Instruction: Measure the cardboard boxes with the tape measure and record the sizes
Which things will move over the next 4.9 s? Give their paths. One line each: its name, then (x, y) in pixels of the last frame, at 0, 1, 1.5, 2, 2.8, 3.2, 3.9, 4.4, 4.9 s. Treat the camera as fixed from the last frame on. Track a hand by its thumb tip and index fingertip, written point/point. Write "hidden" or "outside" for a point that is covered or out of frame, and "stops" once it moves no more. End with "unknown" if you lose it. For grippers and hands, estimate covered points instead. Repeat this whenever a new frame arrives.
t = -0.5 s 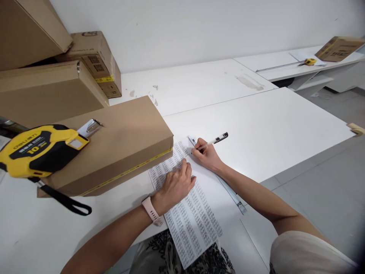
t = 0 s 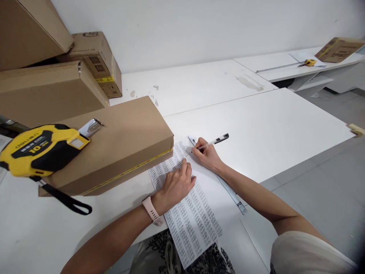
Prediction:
yellow and black tape measure: (44, 150) (44, 150) (46, 143) outside (18, 195) outside outside hidden hidden
black and white pen: (210, 143) (203, 149) (206, 149) stops
left hand: (193, 177)/(189, 164) (104, 176)/(84, 165) (79, 149)/(13, 132) (38, 147)/outside (54, 201)/outside (6, 206)/outside outside unknown
right hand: (193, 149)/(199, 151) (207, 139)/(198, 127) (208, 135)/(202, 127) (220, 127)/(217, 117) unknown

